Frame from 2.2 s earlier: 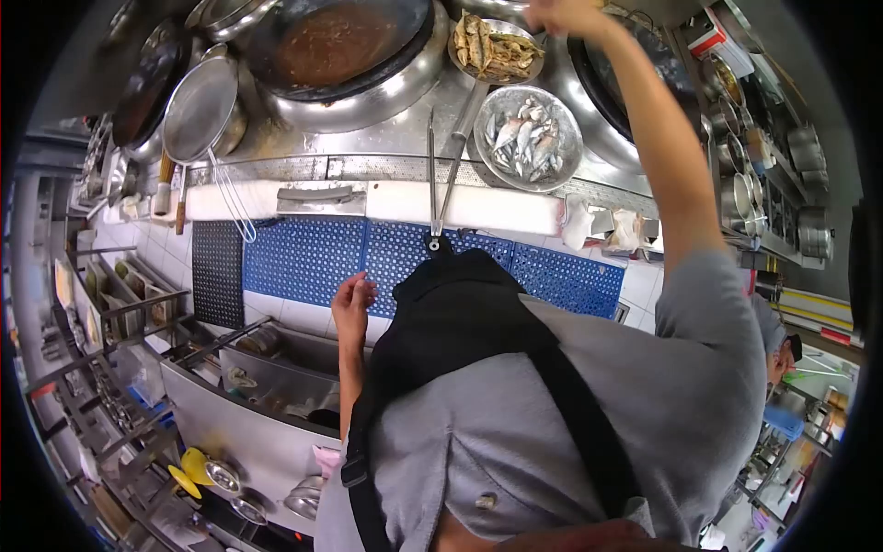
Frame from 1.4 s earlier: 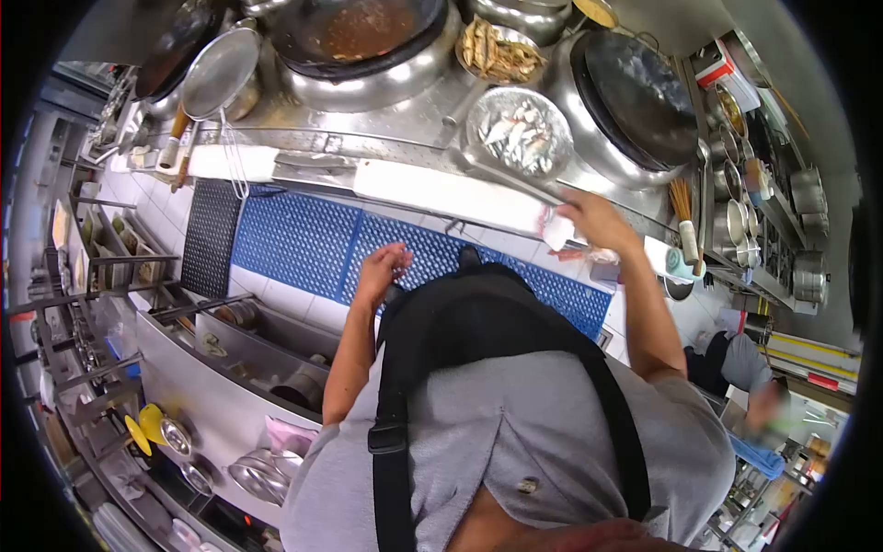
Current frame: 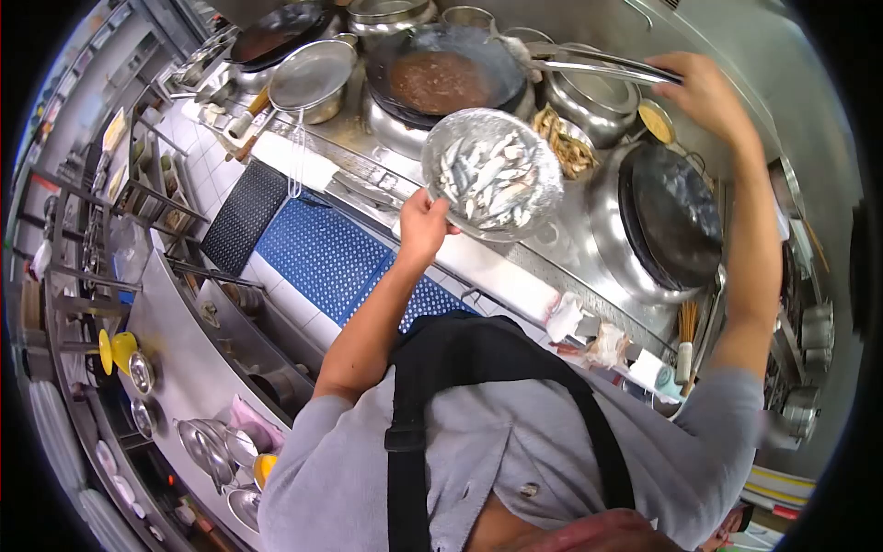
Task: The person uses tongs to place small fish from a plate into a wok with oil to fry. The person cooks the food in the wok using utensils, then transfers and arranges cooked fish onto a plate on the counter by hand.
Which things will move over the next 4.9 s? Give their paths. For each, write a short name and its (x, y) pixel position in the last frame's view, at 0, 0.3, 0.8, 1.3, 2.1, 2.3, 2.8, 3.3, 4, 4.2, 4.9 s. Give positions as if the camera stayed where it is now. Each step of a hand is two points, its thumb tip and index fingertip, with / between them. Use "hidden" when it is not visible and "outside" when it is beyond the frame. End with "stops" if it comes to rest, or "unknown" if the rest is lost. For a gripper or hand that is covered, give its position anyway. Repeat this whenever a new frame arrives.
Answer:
steel colander bowl: (491, 174) (420, 187) (410, 178) (422, 168) (446, 170) (449, 162) (446, 162) (437, 178) (431, 172) (428, 171) (436, 166)
metal tongs: (607, 65) (475, 59) (462, 59) (436, 143) (506, 94) (501, 114) (507, 83) (469, 68) (489, 169) (508, 123) (521, 71)
batch of small floured fish: (491, 179) (421, 192) (409, 182) (422, 175) (445, 177) (448, 168) (446, 167) (439, 185) (430, 178) (425, 178) (433, 174)
left hand: (445, 198)/(450, 199) (378, 223)/(384, 222) (369, 213)/(374, 217) (371, 202)/(370, 209) (406, 198)/(412, 200) (412, 192)/(415, 196) (407, 194)/(412, 192) (405, 213)/(409, 212) (389, 207)/(391, 213) (392, 205)/(394, 211) (398, 199)/(402, 199)
right hand: (664, 85)/(655, 62) (505, 51)/(506, 43) (496, 58)/(486, 39) (483, 129)/(461, 112) (564, 90)/(549, 72) (558, 97)/(540, 81) (564, 73)/(551, 58) (502, 61)/(498, 51) (546, 149)/(522, 140) (569, 116)/(549, 99) (575, 62)/(561, 49)

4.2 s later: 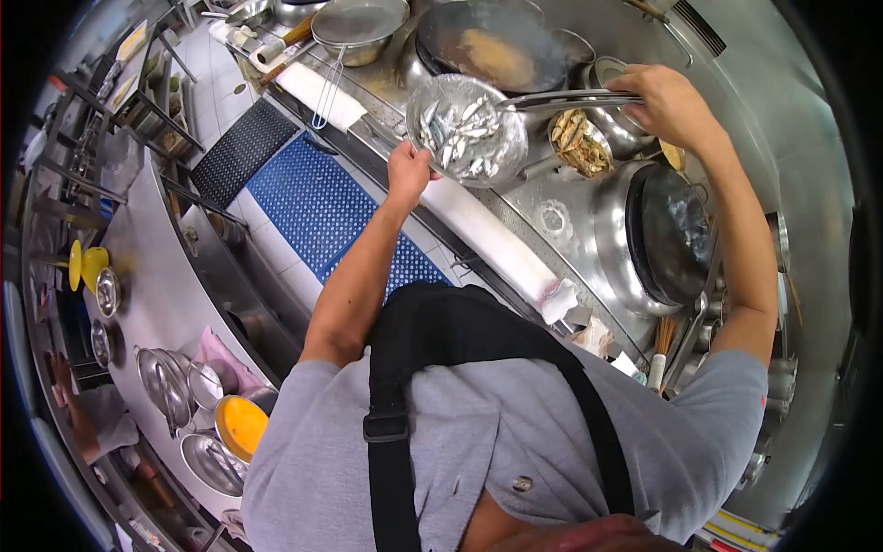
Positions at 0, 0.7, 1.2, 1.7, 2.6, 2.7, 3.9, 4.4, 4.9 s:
steel colander bowl: (466, 130) (476, 126) (467, 144) (465, 130) (470, 123) (471, 124) (483, 121) stops
metal tongs: (573, 99) (588, 62) (540, 40) (550, 115) (555, 107) (554, 108) (515, 116) (556, 113) (566, 78)
left hand: (427, 151)/(428, 157) (434, 147)/(437, 148) (426, 174)/(430, 173) (425, 158)/(428, 159) (426, 146)/(427, 151) (427, 147)/(428, 152) (436, 142)/(440, 145) stops
right hand: (632, 108)/(618, 90) (638, 69)/(628, 55) (557, 47)/(560, 46) (606, 121)/(593, 97) (614, 115)/(601, 92) (611, 113)/(598, 87) (571, 121)/(558, 96) (604, 117)/(595, 97) (615, 93)/(610, 78)

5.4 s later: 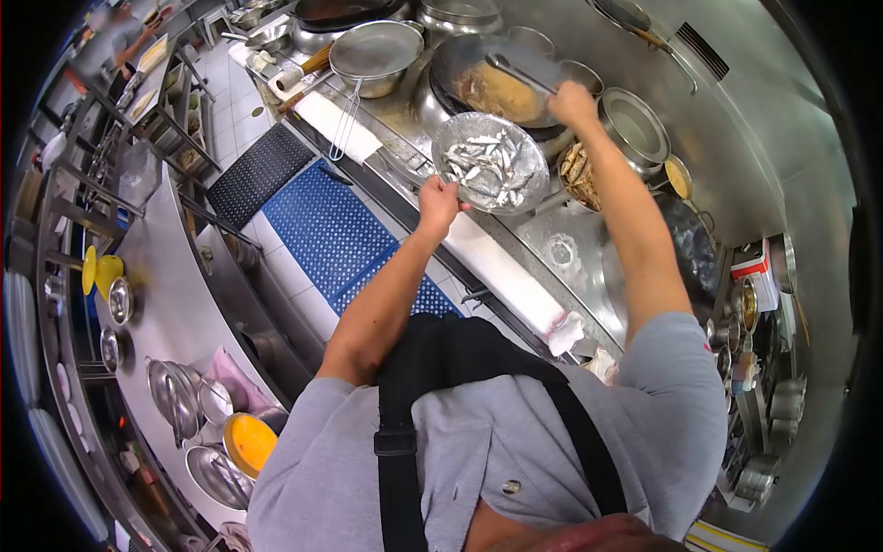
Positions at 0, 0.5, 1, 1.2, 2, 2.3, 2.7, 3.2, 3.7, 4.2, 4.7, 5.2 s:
steel colander bowl: (490, 163) (497, 155) (490, 151) (488, 153) (488, 147) (483, 148) (482, 155) (468, 147) (490, 103) (517, 66) (510, 53) (478, 47)
metal tongs: (526, 77) (529, 149) (565, 104) (547, 99) (533, 142) (564, 109) (519, 79) (542, 49) (561, 110) (568, 93) (577, 103) (517, 75)
batch of small floured fish: (488, 167) (492, 162) (490, 155) (491, 155) (484, 149) (483, 148) (482, 159) (471, 148) (491, 107) (526, 71) (510, 56) (482, 52)
left hand: (454, 184)/(456, 186) (455, 176)/(455, 180) (456, 169)/(453, 172) (456, 170)/(451, 177) (454, 172)/(448, 182) (454, 170)/(448, 176) (450, 182)/(448, 187) (439, 175)/(433, 185) (457, 132)/(452, 142) (485, 74)/(480, 77) (489, 67)/(479, 68) (453, 56)/(444, 60)
right hand: (551, 98)/(560, 91) (582, 162)/(574, 133) (613, 122)/(609, 107) (585, 116)/(584, 106) (587, 159)/(584, 142) (609, 129)/(606, 114) (548, 90)/(552, 84) (567, 71)/(573, 63) (600, 134)/(604, 109) (596, 114)/(596, 102) (597, 124)/(604, 121) (548, 93)/(553, 91)

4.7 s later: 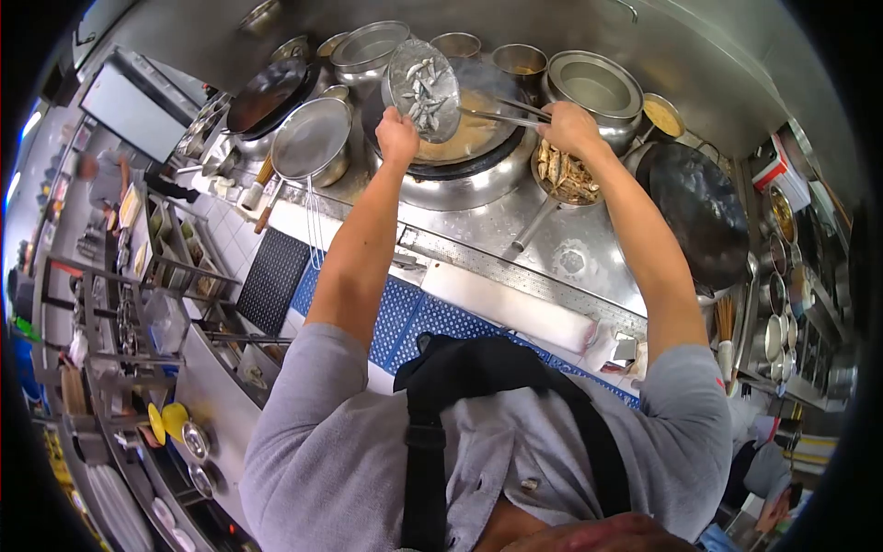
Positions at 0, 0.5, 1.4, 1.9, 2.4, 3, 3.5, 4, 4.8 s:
steel colander bowl: (422, 91) (385, 107) (342, 103) (380, 69) (387, 56) (393, 80) (393, 94) (420, 67) (423, 58)
metal tongs: (510, 115) (435, 118) (406, 108) (447, 76) (450, 52) (430, 107) (435, 124) (463, 89) (467, 90)
batch of small floured fish: (424, 94) (403, 105) (363, 101) (393, 79) (443, 126) stops
left hand: (408, 118)/(401, 124) (367, 129)/(360, 138) (330, 131)/(325, 141) (364, 90)/(365, 91) (367, 77)/(362, 82) (363, 100)/(359, 110) (360, 110)/(356, 118) (386, 80)/(379, 83) (387, 70)/(380, 71)
right hand: (543, 128)/(549, 118) (474, 123)/(479, 115) (433, 116)/(443, 94) (482, 83)/(487, 80) (485, 67)/(487, 49) (461, 119)/(470, 111) (475, 145)/(480, 139) (491, 115)/(502, 104) (495, 111)/(502, 102)

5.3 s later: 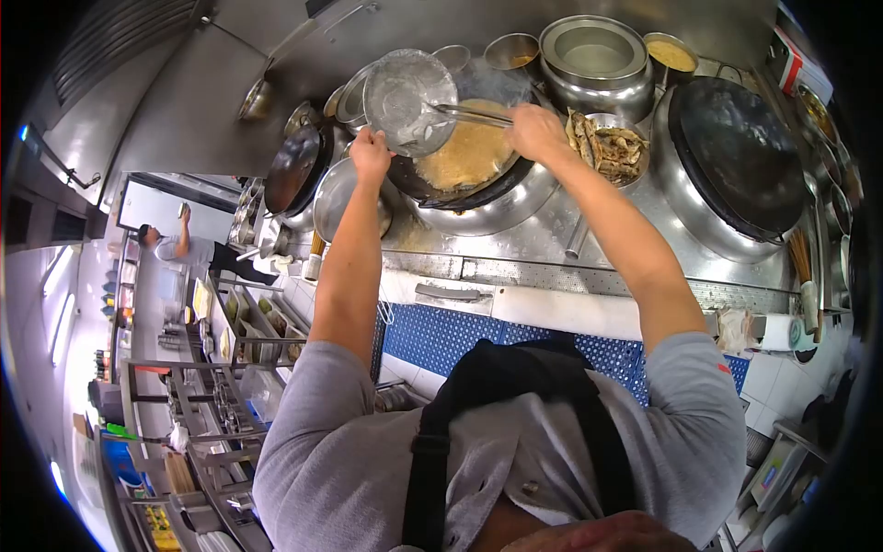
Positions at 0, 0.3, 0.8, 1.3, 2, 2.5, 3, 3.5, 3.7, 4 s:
steel colander bowl: (410, 102) (428, 101) (422, 102) (388, 111) (336, 151) (325, 188) (311, 240) (309, 250) (310, 254) (310, 271)
metal tongs: (475, 116) (467, 128) (469, 122) (461, 114) (495, 104) (489, 163) (486, 179) (457, 178) (464, 175) (489, 179)
left hand: (382, 133)/(381, 142) (397, 131)/(391, 137) (399, 130)/(395, 127) (374, 138)/(370, 137) (329, 188)/(330, 198) (315, 219)/(320, 233) (312, 267)/(319, 279) (317, 284)/(323, 297) (319, 288)/(326, 302) (320, 305)/(329, 317)
right hand: (510, 132)/(514, 121) (505, 140)/(511, 131) (508, 137)/(511, 130) (504, 126)/(508, 115) (523, 99)/(525, 95) (509, 155)/(510, 141) (498, 169)/(500, 155) (471, 170)/(470, 159) (478, 172)/(480, 158) (507, 175)/(511, 164)

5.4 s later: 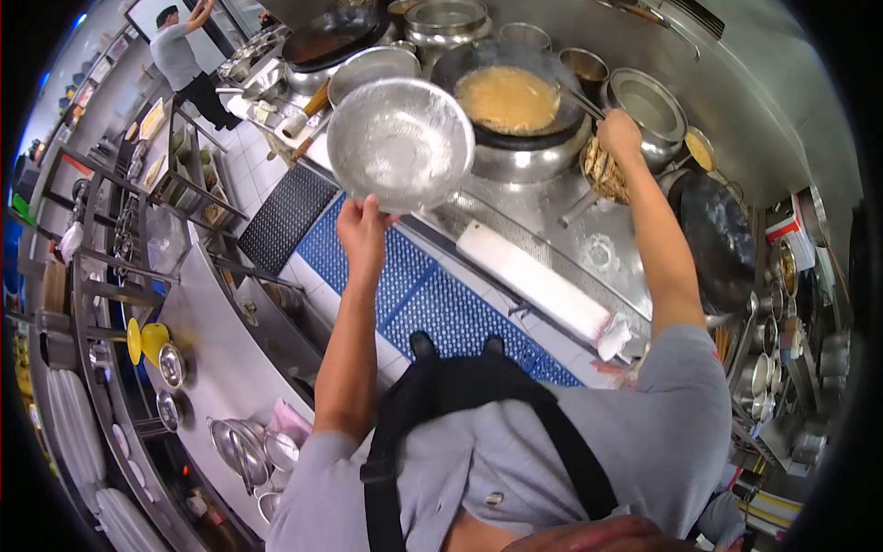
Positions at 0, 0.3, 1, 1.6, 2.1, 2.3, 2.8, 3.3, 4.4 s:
steel colander bowl: (400, 145) (425, 136) (338, 159) (245, 202) (223, 194) (232, 176) (230, 140) (181, 166) (162, 112)
metal tongs: (581, 101) (643, 213) (595, 274) (595, 274) (595, 274) (595, 274) hidden hidden hidden
left hand: (374, 192)/(377, 199) (389, 183)/(389, 196) (323, 214)/(329, 222) (242, 255)/(247, 256) (216, 238)/(221, 240) (223, 217)/(227, 220) (224, 176)/(224, 180) (181, 188)/(183, 189) (157, 129)/(157, 130)
right hand: (604, 123)/(607, 119) (635, 254)/(644, 248) (526, 322)/(526, 312) (443, 113)/(451, 111) (459, 119)/(470, 124) (459, 116)/(468, 122) (278, 134)/(281, 132) (223, 178)/(225, 177) (177, 116)/(178, 119)

